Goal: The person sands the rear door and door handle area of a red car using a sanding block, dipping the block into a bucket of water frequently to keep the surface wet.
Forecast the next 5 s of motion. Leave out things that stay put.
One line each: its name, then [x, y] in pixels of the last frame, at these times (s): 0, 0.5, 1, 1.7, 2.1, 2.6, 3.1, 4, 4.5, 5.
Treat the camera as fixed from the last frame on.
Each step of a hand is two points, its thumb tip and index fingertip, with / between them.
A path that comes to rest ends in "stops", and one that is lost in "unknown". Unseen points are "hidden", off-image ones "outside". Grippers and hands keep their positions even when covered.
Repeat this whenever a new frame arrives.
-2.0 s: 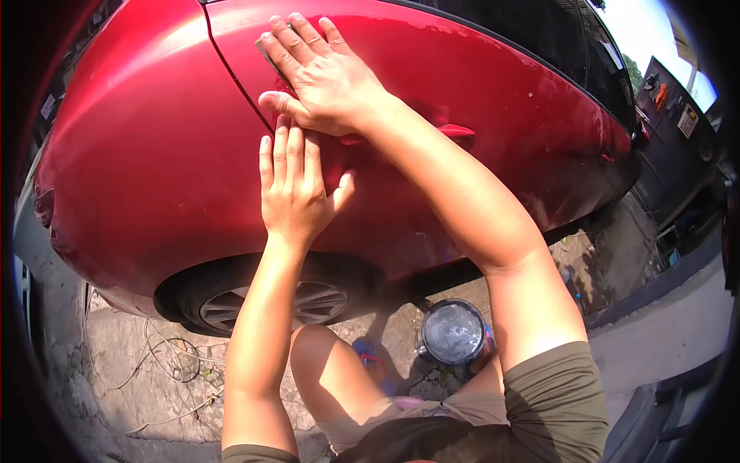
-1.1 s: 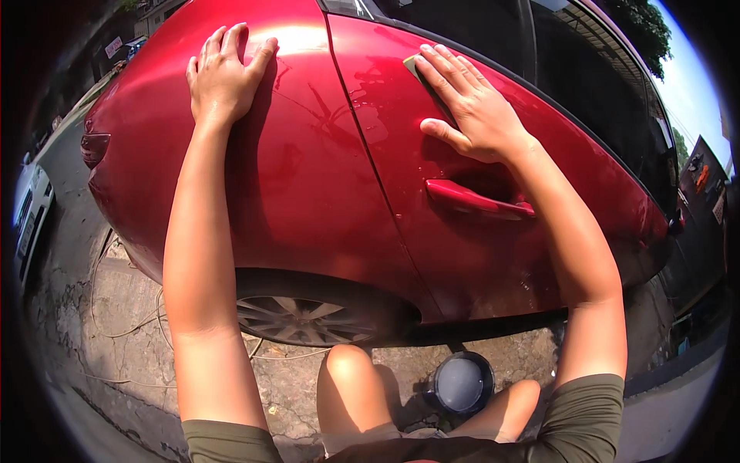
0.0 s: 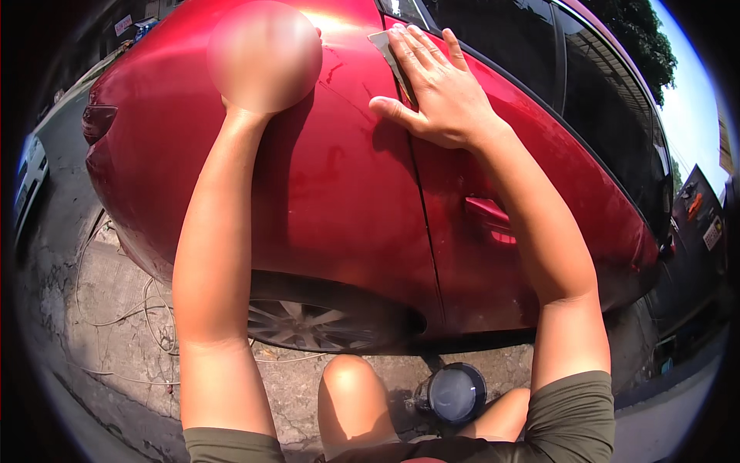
olive-green sandpaper block: [392, 63] [433, 80] [418, 74] [598, 185] [605, 204] [539, 317] [430, 401] [581, 147] [416, 68] [447, 390]
left hand: [316, 36]/[275, 12] [297, 36]/[263, 14] [284, 35]/[256, 16] [276, 28]/[251, 10] [292, 34]/[269, 7] [530, 185]/[561, 143] [524, 179]/[560, 141] [435, 103]/[433, 46] [321, 118]/[295, 59] [239, 178]/[206, 140]
right hand: [373, 116]/[401, 33] [412, 126]/[437, 54] [389, 125]/[418, 53] [578, 191]/[605, 172] [598, 204]/[613, 197] [547, 321]/[542, 314] [432, 392]/[426, 390] [580, 150]/[578, 132] [427, 93]/[418, 60] [451, 394]/[453, 387]

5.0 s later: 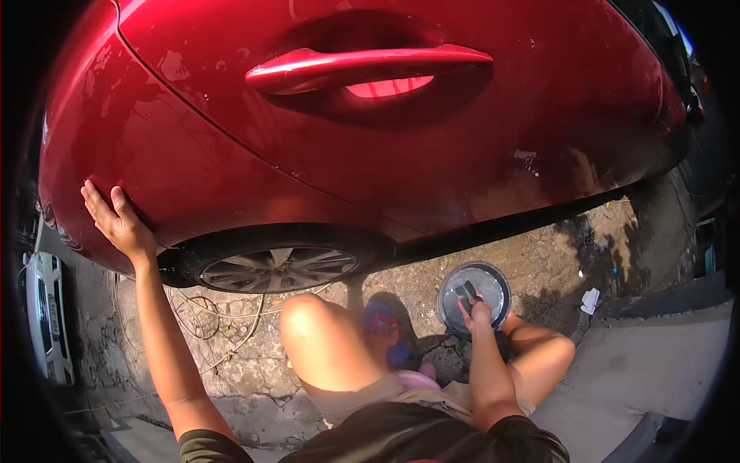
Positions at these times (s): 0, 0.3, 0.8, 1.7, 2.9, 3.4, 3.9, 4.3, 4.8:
olive-green sandpaper block: [466, 294] [456, 314] [464, 297] [491, 225] [498, 193] [451, 304] [474, 260] [468, 203] outside
left hand: [114, 189]/[88, 180] [107, 186]/[82, 178] [119, 180]/[93, 181] outside [465, 163]/[507, 129] [353, 240]/[393, 227] [487, 0]/outside outside [125, 92]/[89, 72]
right hand: [472, 298]/[473, 289] [463, 308]/[460, 304] [470, 301]/[468, 296] [497, 230]/[493, 209] [511, 199]/[503, 173] [457, 300]/[456, 295] [482, 266]/[481, 256] outside outside

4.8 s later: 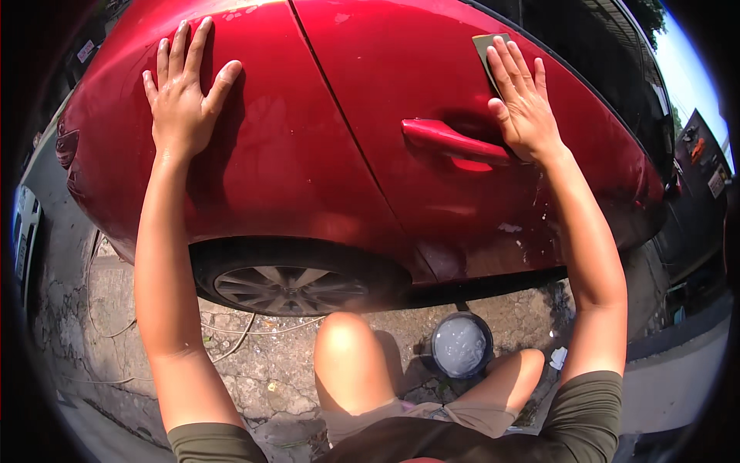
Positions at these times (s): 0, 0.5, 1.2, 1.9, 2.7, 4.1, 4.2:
olive-green sandpaper block: [489, 58] [317, 52] [339, 134] [384, 179] [466, 176] [315, 127] [315, 110]
left hand: [237, 68]/[209, 21] [241, 65]/[214, 23] [220, 67]/[192, 28] [206, 61]/[189, 26] [207, 66]/[188, 33] [223, 62]/[193, 30] [226, 61]/[195, 29]
right hand: [489, 102]/[489, 55] [294, 103]/[326, 25] [325, 209]/[340, 130] [395, 241]/[385, 185] [431, 224]/[436, 184] [288, 167]/[315, 77] [287, 160]/[317, 71]

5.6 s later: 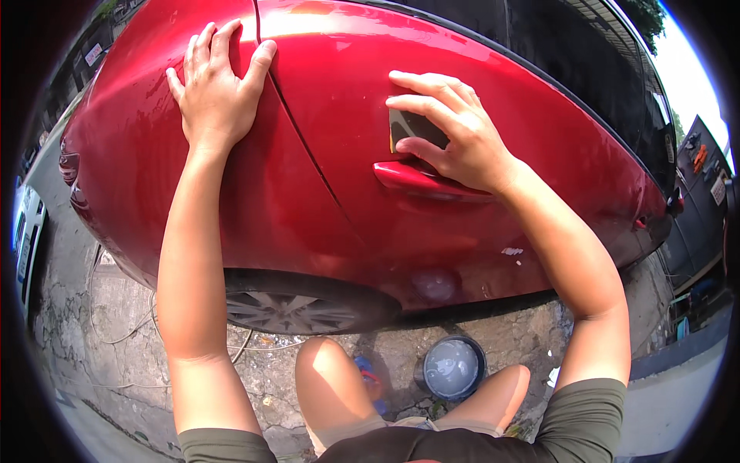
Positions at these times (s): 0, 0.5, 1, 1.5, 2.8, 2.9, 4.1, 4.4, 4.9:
olive-green sandpaper block: [414, 130] [434, 133] [412, 125] [476, 139] [505, 152] [490, 146] [529, 165] stops
left hand: [273, 49]/[233, 22] [281, 44]/[240, 19] [272, 49]/[233, 20] [274, 46]/[233, 18] [265, 44]/[227, 16] [267, 44]/[228, 16] [264, 52]/[228, 27] [248, 47]/[216, 25] [244, 48]/[216, 24]
right hand: [415, 146]/[400, 111] [422, 151]/[416, 111] [406, 150]/[403, 102] [453, 156]/[460, 114] [482, 170]/[494, 100] [475, 166]/[476, 93] [524, 183]/[551, 106] [500, 180]/[550, 118] [510, 181]/[556, 118]

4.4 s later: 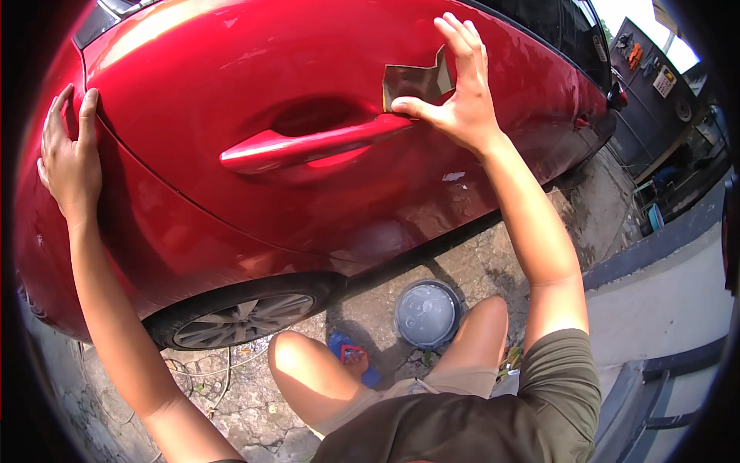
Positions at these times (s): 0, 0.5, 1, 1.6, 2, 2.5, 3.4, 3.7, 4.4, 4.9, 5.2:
olive-green sandpaper block: [416, 83] [419, 83] [452, 88] [498, 97] [460, 114] [479, 111] [431, 84] [412, 75] [454, 30] [405, 40] [540, 90]
left hand: [92, 95]/[66, 89] [90, 98]/[67, 88] [88, 100]/[67, 94] outside outside outside [242, 14]/outside [297, 161]/[311, 82] [290, 159]/[269, 129] [300, 158]/[264, 140] [360, 139]/[336, 93]
right hand: [393, 112]/[431, 23] [406, 109]/[442, 23] [430, 106]/[464, 85] [451, 124]/[483, 92] [378, 174]/[423, 125] [407, 156]/[453, 117] [432, 96]/[469, 61] [425, 85]/[465, 44] [440, 34]/[477, 13] [498, 48]/[521, 49] [492, 77]/[512, 67]

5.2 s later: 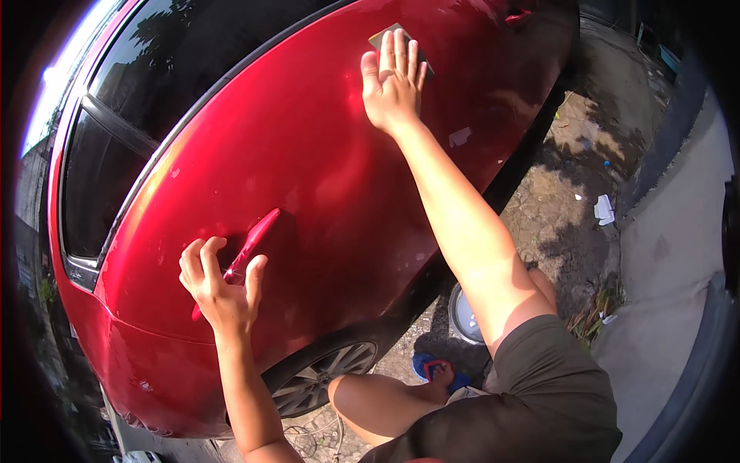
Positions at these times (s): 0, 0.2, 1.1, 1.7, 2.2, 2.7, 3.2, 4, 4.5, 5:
olive-green sandpaper block: [395, 49] [388, 102] [464, 232] [487, 306] [490, 307] [493, 307] [496, 307] [221, 125] [261, 86] [140, 232]
left hand: [261, 251]/[219, 240] [292, 133]/[271, 87] [220, 313]/[185, 289] [218, 317]/[180, 296] unknown
right hand: [331, 94]/[356, 54] [362, 153]/[367, 117] [472, 232]/[475, 230] [479, 319]/[482, 307] [484, 323]/[484, 320] [484, 318]/[480, 322] [496, 307]/[495, 303] [230, 141]/[226, 90] [234, 126]/[246, 75] [163, 251]/[135, 229]

